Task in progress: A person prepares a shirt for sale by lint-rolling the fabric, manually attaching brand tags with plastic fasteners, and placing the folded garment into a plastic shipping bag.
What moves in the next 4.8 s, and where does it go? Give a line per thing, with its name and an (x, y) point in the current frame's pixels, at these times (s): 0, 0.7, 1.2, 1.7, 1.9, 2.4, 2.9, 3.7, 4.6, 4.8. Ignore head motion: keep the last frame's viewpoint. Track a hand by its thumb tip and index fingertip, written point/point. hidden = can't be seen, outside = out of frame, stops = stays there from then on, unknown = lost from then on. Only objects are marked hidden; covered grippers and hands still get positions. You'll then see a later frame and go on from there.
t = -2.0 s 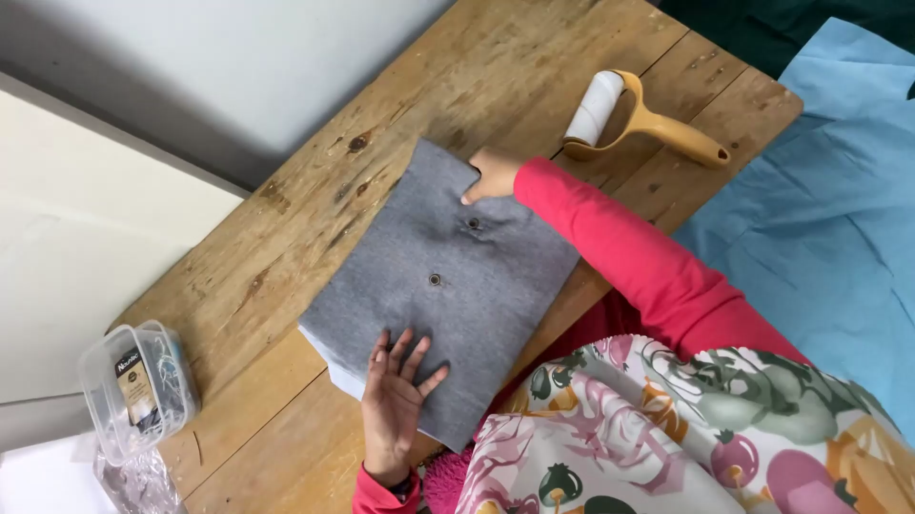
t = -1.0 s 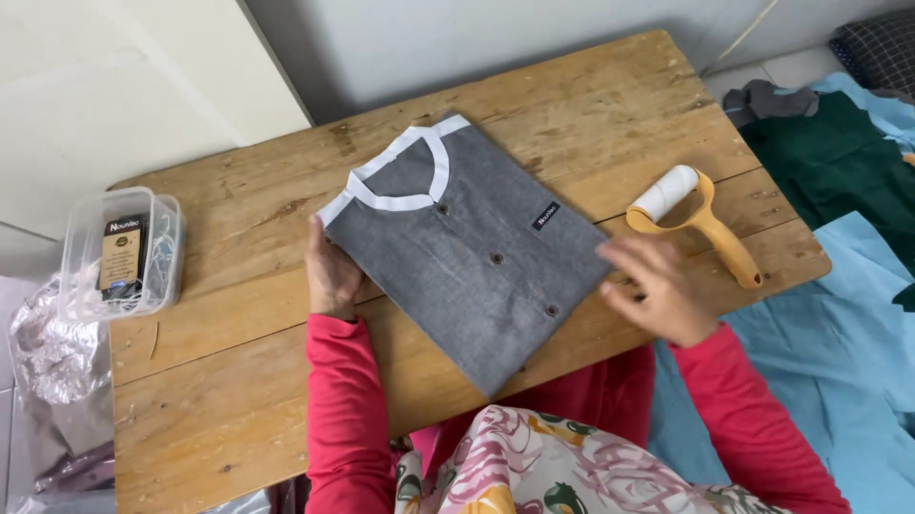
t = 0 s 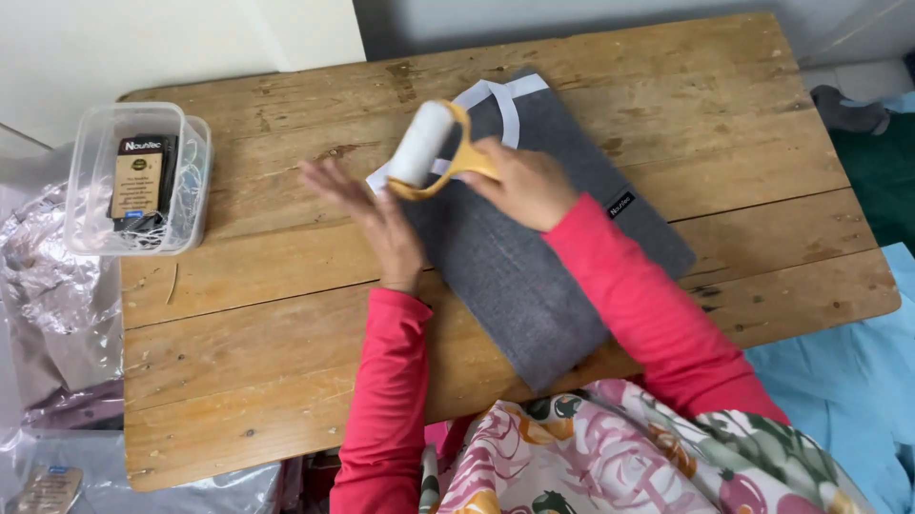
folded gray shirt with white collar: (526, 246) (526, 246) (526, 246) (526, 246) (526, 246) (552, 261) (534, 266) stops
lint roller with yellow handle: (440, 154) (562, 127) (549, 308) (684, 279) (703, 257) (754, 193) stops
white string tag fastener: hidden hidden hidden hidden hidden hidden hidden hidden (72, 159) (96, 142)
black and brown brand tags: (139, 183) (139, 183) (139, 183) (139, 183) (139, 183) (139, 183) (139, 183) (123, 164) (148, 173) (148, 173)
left hand: (380, 184)/(302, 174) (505, 209)/(478, 166) (492, 205)/(475, 160) (590, 296)/(583, 234) (612, 329)/(615, 271) (585, 392)/(611, 337) (364, 271)/(376, 248) (132, 205)/(138, 220) (55, 162)/(63, 147) (132, 164)/(80, 138)
right hand: (467, 178)/(477, 150) (576, 144)/(587, 127) (582, 336)/(587, 307) (712, 325)/(731, 299) (733, 296)/(741, 271) (656, 235)/(676, 173) (503, 232)/(497, 185) stops

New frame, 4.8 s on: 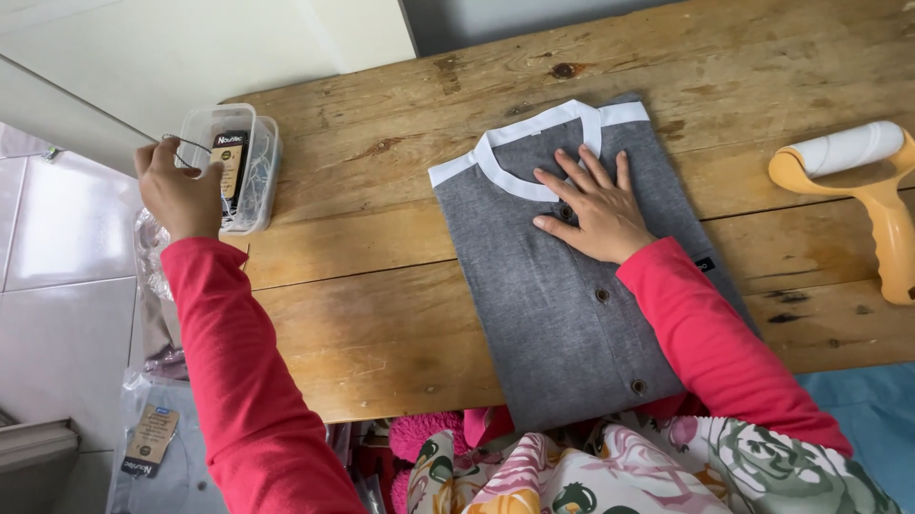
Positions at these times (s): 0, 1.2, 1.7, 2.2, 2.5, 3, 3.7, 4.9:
white string tag fastener: (190, 144) (154, 168) (331, 109) (565, 220) (553, 214) (564, 226) (549, 224) (596, 164)
left hand: (216, 163)/(179, 142) (171, 194)/(134, 155) (341, 126)/(328, 89) (557, 236)/(566, 210) (543, 223)/(559, 214) (550, 230)/(543, 191) (546, 218)/(549, 211) (528, 156)/(524, 118)
right hand: (539, 221)/(536, 172) (539, 220)/(536, 172) (542, 217)/(541, 169) (554, 200)/(552, 190) (553, 221)/(549, 206) (563, 205)/(559, 197) (547, 229)/(542, 196) (599, 165)/(598, 158)

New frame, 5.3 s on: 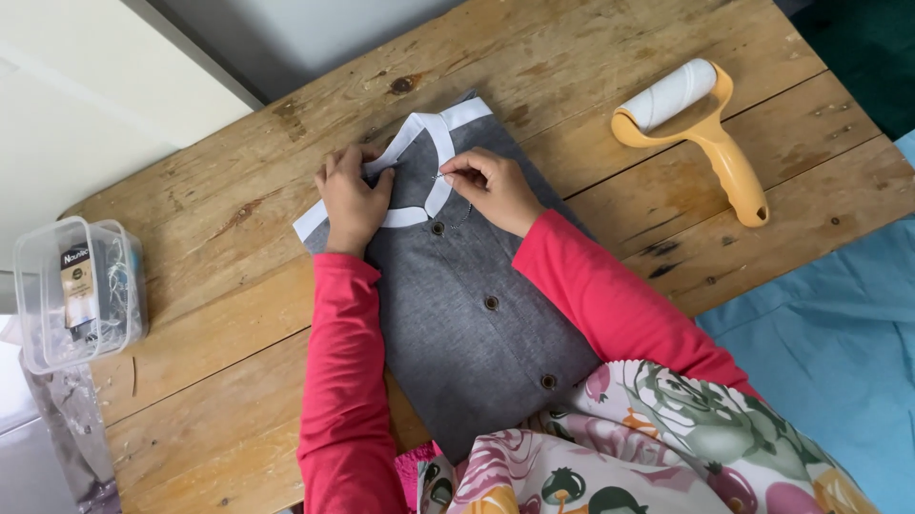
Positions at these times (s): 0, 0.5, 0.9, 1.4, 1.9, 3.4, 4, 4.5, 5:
white string tag fastener: (440, 177) (443, 181) (442, 182) (440, 182) (441, 182) (448, 177) (439, 186) (438, 189) (435, 207)
left hand: (389, 174)/(378, 158) (368, 155)/(366, 146) (391, 169)/(375, 144) (390, 166)/(369, 139) (388, 166)/(365, 139) (432, 243)/(420, 233) (425, 237)/(409, 237) (428, 244)/(422, 230) (429, 235)/(431, 235)
right hand: (449, 178)/(444, 172) (447, 181)/(442, 176) (445, 182)/(441, 177) (444, 183)/(441, 178) (444, 183)/(439, 178) (454, 177)/(448, 167) (448, 185)/(444, 180) (446, 190)/(442, 183) (441, 206)/(437, 201)

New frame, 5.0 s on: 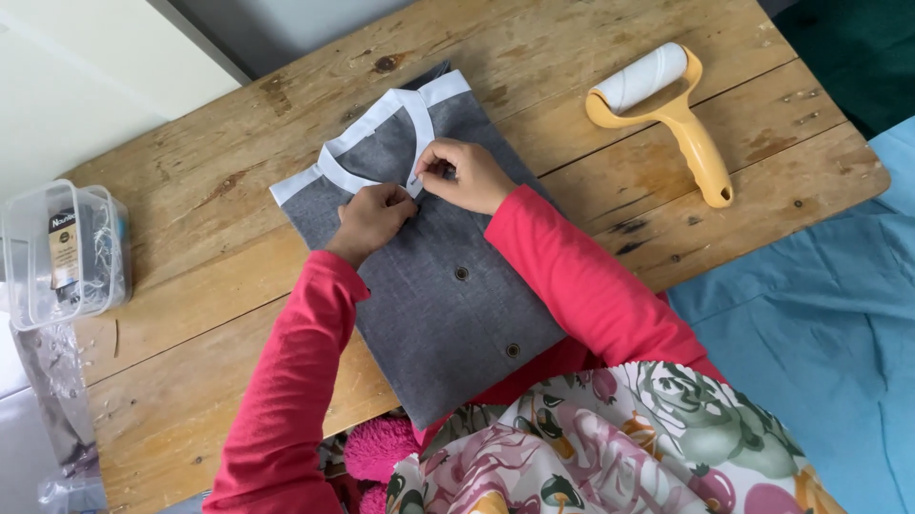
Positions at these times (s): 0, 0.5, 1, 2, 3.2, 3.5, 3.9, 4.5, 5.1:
white string tag fastener: (417, 178) (412, 200) (411, 206) (399, 203) (443, 210) (435, 210) hidden hidden hidden
thin wooden pick: (116, 337) (116, 337) (116, 337) (116, 337) (118, 348) (176, 319) (261, 277) (408, 205) (409, 202)
left hand: (413, 208)/(415, 209) (403, 205)/(399, 199) (399, 208)/(404, 202) (399, 203)/(390, 191) (419, 215)/(415, 193) (411, 214)/(409, 193) (425, 210)/(413, 194) (410, 211)/(396, 194) (403, 209)/(389, 194)
right hand: (424, 178)/(419, 172) (418, 199)/(421, 195) (416, 203)/(415, 200) (399, 209)/(406, 209) (142, 327)/(129, 337) (150, 316)/(144, 322) (210, 268)/(191, 263) (419, 205)/(415, 199) (422, 203)/(417, 200)

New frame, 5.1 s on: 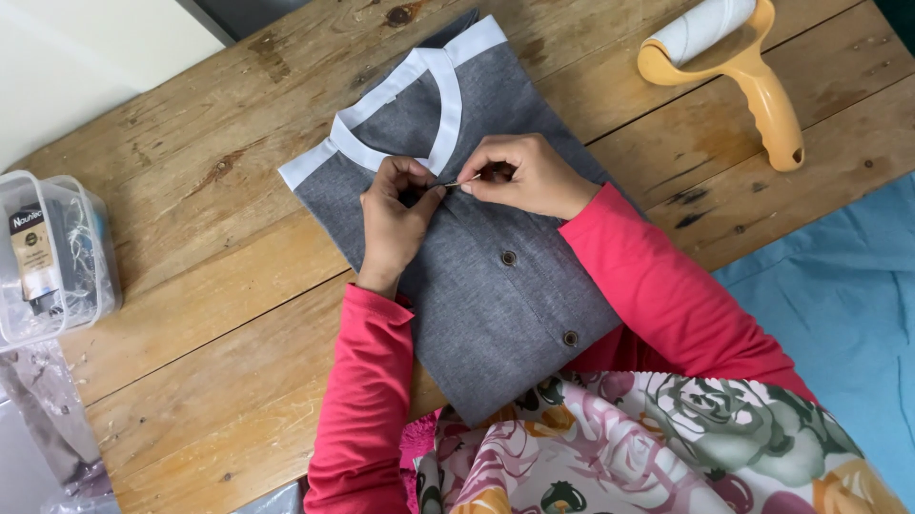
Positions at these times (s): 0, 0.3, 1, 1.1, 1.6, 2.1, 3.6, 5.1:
thin wooden pick: (457, 183) (458, 181) (456, 180) (456, 185) (454, 183) (452, 181) (556, 76) (556, 76)
left hand: (441, 190)/(425, 174) (443, 189)/(427, 172) (439, 186)/(426, 180) (438, 190)/(427, 183) (437, 184)/(426, 182) (438, 191)/(436, 173) (414, 169)/(415, 167) outside/(9, 270)

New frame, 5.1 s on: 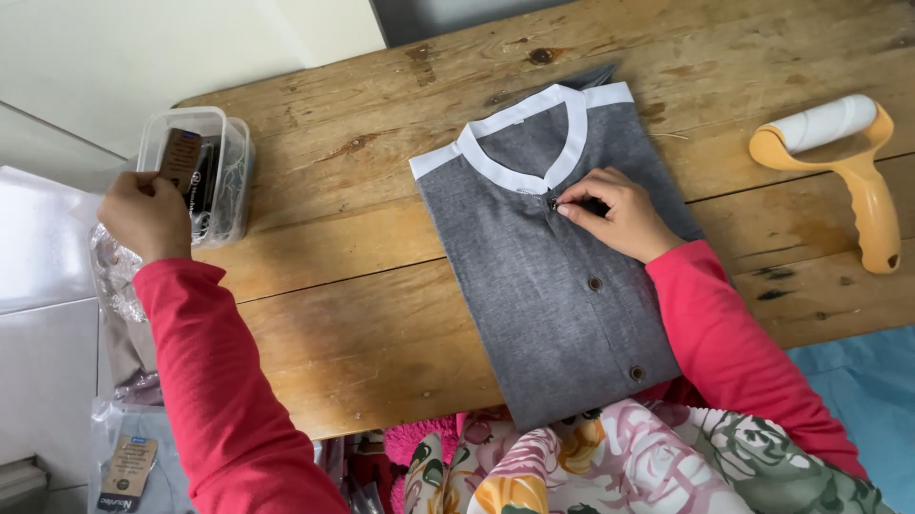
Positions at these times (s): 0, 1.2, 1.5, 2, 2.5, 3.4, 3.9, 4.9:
white string tag fastener: (556, 207) (562, 206) (576, 215) (570, 197) (554, 200) (555, 197) (549, 194) (562, 184)
black and brown brand tags: (179, 160) (550, 265) (557, 273) (551, 239) (550, 247) (547, 240) stops
left hand: (149, 190)/(160, 179) (537, 248)/(517, 200) (540, 247)/(523, 227) (535, 210)/(529, 189) (541, 204)/(533, 195) (546, 205)/(531, 202) (543, 203)/(529, 199) (545, 211)/(534, 193)
right hand: (563, 210)/(563, 207) (562, 205)/(560, 200) (564, 212)/(562, 199) (576, 188)/(569, 188) (563, 195)/(563, 199) (598, 167)/(596, 159) (575, 195)/(555, 192) (564, 195)/(558, 195)

